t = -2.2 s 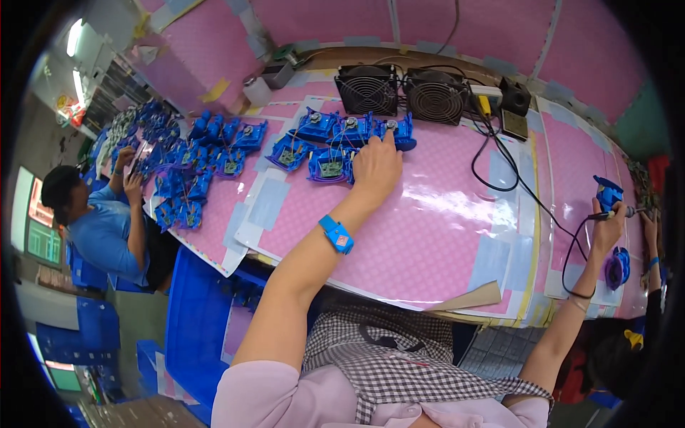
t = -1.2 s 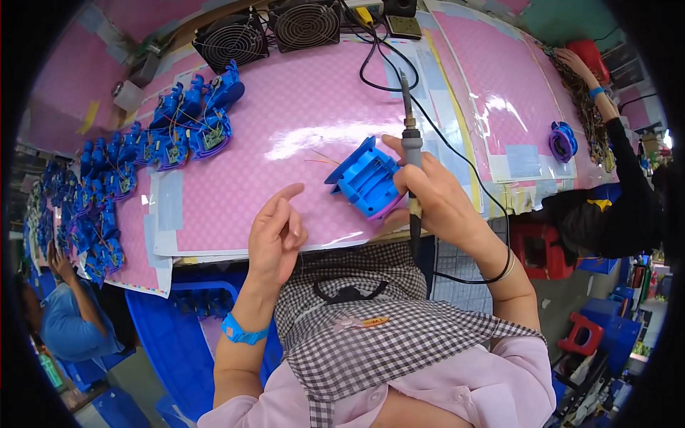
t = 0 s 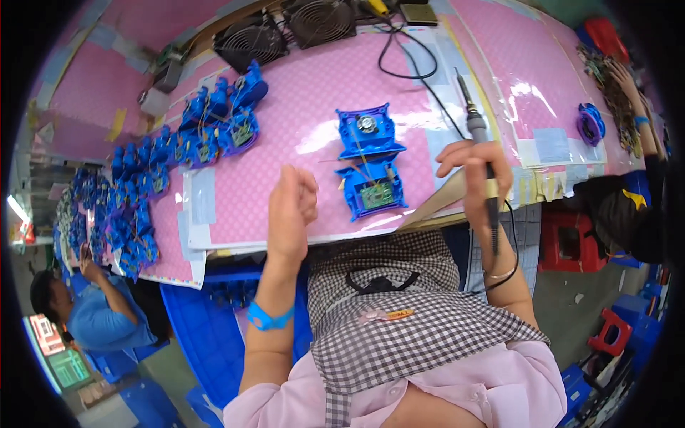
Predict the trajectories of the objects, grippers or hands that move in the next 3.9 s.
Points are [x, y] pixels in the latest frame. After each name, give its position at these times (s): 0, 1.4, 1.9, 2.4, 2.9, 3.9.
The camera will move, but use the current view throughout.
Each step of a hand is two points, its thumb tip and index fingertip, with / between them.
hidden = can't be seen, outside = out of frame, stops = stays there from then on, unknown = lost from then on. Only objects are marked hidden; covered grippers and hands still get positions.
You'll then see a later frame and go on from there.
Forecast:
soldering iron: [479, 139] [440, 165] [434, 160] [432, 169] [453, 154] [449, 157]
thin solder wire: hidden [334, 150] [335, 147] [337, 145] [356, 143] [365, 140]
left hand: [301, 172]/[314, 199] [334, 153]/[331, 145] [334, 152]/[329, 143] [335, 150]/[332, 140] [357, 148]/[352, 138] [364, 145]/[360, 133]
right hand: [464, 162]/[465, 154] [436, 166]/[433, 154] [426, 159]/[422, 147] [419, 167]/[418, 152] [442, 151]/[438, 142] [435, 154]/[431, 145]

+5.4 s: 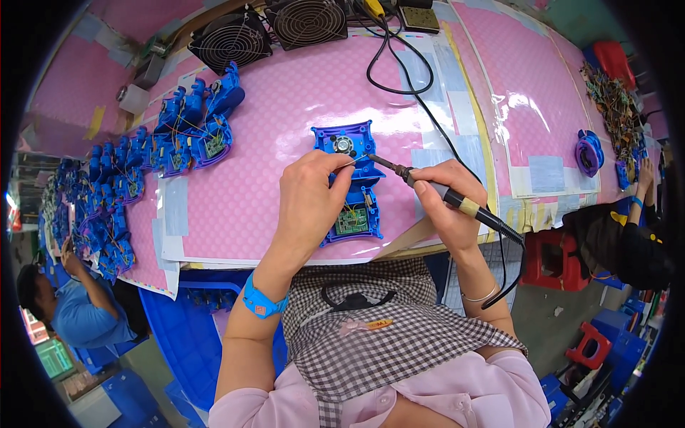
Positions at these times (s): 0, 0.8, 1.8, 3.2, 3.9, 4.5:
soldering iron: [435, 188] [432, 190] [434, 190] [432, 189] [452, 184] [419, 190]
thin solder wire: [354, 160] [354, 160] [355, 159] [353, 160] [313, 156] [334, 160]
left hand: [348, 170]/[348, 162] [348, 167]/[347, 162] [347, 167]/[346, 162] [347, 166]/[348, 160] [316, 163]/[309, 158] [335, 164]/[330, 156]
right hand: [419, 185]/[417, 174] [418, 188]/[416, 175] [418, 185]/[418, 173] [414, 180]/[414, 168] [438, 180]/[437, 166] [401, 186]/[402, 174]

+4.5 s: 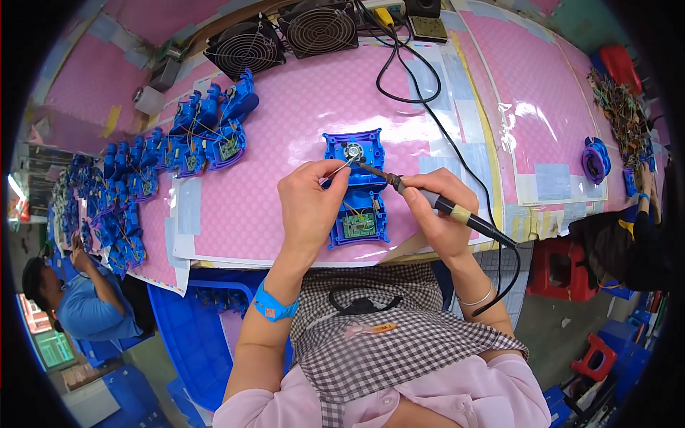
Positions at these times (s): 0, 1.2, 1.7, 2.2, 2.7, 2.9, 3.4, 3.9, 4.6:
soldering iron: [425, 196] [426, 190] [439, 189] [536, 179] [600, 199] [594, 168] [454, 190] [457, 142] [430, 201]
blue toy shell half with speaker: [354, 156] [354, 156] [354, 156] [354, 156] [354, 150] [255, 177] hidden hidden hidden
blue toy shell half with speaker: [598, 158] [598, 158] [598, 158] [598, 158] [598, 158] [593, 138] [391, 151] [381, 117] [354, 156]
blue toy shell half with circuit board: [592, 164] [592, 164] [592, 164] [592, 164] [592, 164] [587, 147] [403, 175] [370, 196] [353, 219]
right hand: [407, 191]/[408, 180] [410, 186]/[410, 175] [423, 185]/[425, 173] [539, 186]/[540, 171] [597, 163]/[598, 160] [595, 154]/[602, 151] [428, 172]/[434, 151] [419, 131]/[437, 122] [405, 208]/[407, 193]

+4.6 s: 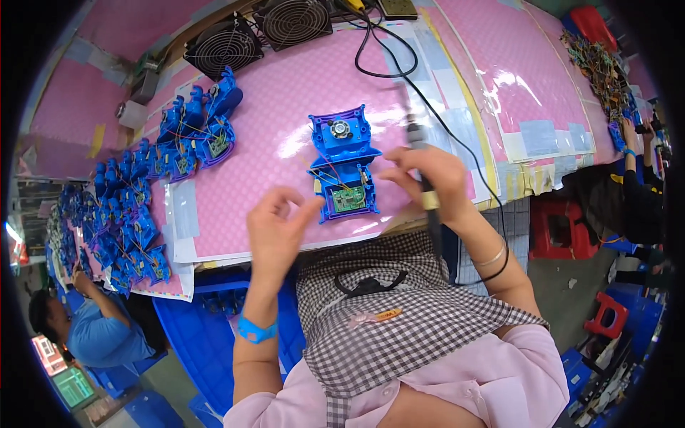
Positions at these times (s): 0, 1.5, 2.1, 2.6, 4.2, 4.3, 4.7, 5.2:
soldering iron: [422, 166] [436, 155] [429, 155] [434, 153] hidden [431, 155] stops
thin solder wire: hidden [346, 149] [333, 146] [322, 144] hidden [345, 149] stops
left hand: [307, 194]/[300, 204] [338, 154]/[337, 142] [343, 150]/[339, 136] [324, 146]/[316, 147] unknown
right hand: [399, 176]/[399, 161] [422, 151]/[415, 143] [415, 153]/[408, 144] [420, 150]/[415, 143] unknown

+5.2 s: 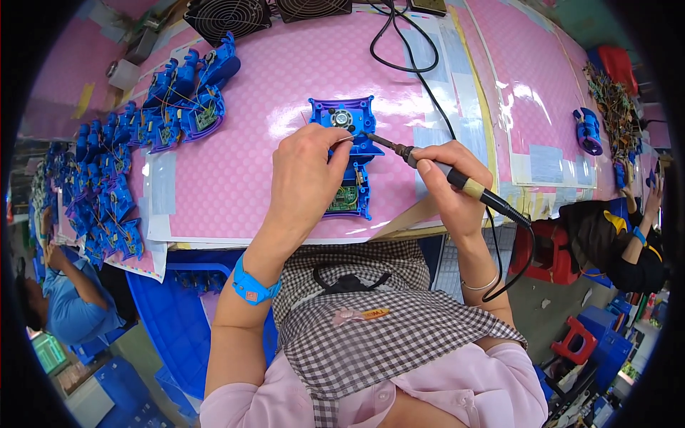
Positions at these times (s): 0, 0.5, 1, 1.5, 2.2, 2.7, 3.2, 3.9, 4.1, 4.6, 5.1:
soldering iron: [439, 168] [443, 167] [443, 168] [456, 159] [453, 166] [426, 165] [443, 162] [514, 145] [522, 131] [585, 163] [597, 165]
blue toy shell half with speaker: [345, 124] [345, 124] [345, 124] [345, 124] [345, 124] [345, 124] [345, 124] [345, 124] [334, 131] [154, 172] hidden
blue toy shell half with circuit board: [348, 193] [348, 193] [348, 193] [348, 193] [348, 193] [348, 193] [348, 193] [348, 193] [330, 206] [131, 227] hidden
thin solder wire: [346, 138] [345, 138] [346, 139] [342, 140] [306, 144] [328, 135] [328, 135] [307, 139] [354, 182] hidden hidden
left hand: [345, 143]/[343, 135] [343, 142]/[342, 135] [344, 143]/[343, 136] [344, 144]/[342, 136] [306, 150]/[297, 140] [336, 139]/[331, 129] [335, 138]/[330, 132] [320, 131]/[311, 119] [367, 177]/[337, 168] [163, 194]/[154, 186] [266, 155]/[275, 165]
right hand: [423, 164]/[418, 155] [430, 161]/[425, 150] [428, 162]/[422, 154] [447, 153]/[443, 141] [443, 161]/[438, 150] [409, 162]/[405, 151] [429, 159]/[424, 147] [513, 141]/[509, 124] [528, 130]/[520, 113] [590, 175]/[584, 156] [587, 149]/[603, 157]

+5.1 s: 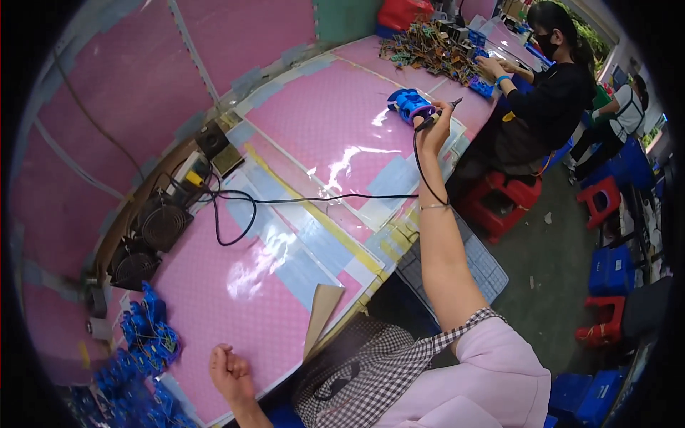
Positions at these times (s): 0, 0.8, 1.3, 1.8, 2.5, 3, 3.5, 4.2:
soldering iron: [437, 116] [362, 129] [269, 277] [266, 261] [299, 288] [298, 292] [297, 299] [303, 295]
blue toy shell half with speaker: [409, 103] [319, 122] [229, 305] [230, 269] [238, 302] stops
blue toy shell half with circuit board: [415, 114] [325, 139] [255, 324] [251, 346] [259, 343] stops
thin solder wire: hidden hidden hidden [248, 355] [222, 331] [233, 316] stops
left hand: [214, 349]/[224, 351] [209, 363]/[219, 369] [236, 342]/[232, 343] [256, 346]/[252, 357] [218, 338]/[217, 335] [230, 324]/[229, 317] stops
right hand: [418, 117]/[434, 105] [340, 132]/[352, 124] [233, 291]/[234, 265] [260, 277]/[260, 269] [293, 286]/[285, 282] [289, 292]/[282, 290] [288, 301]/[280, 294] [292, 296]/[285, 288]

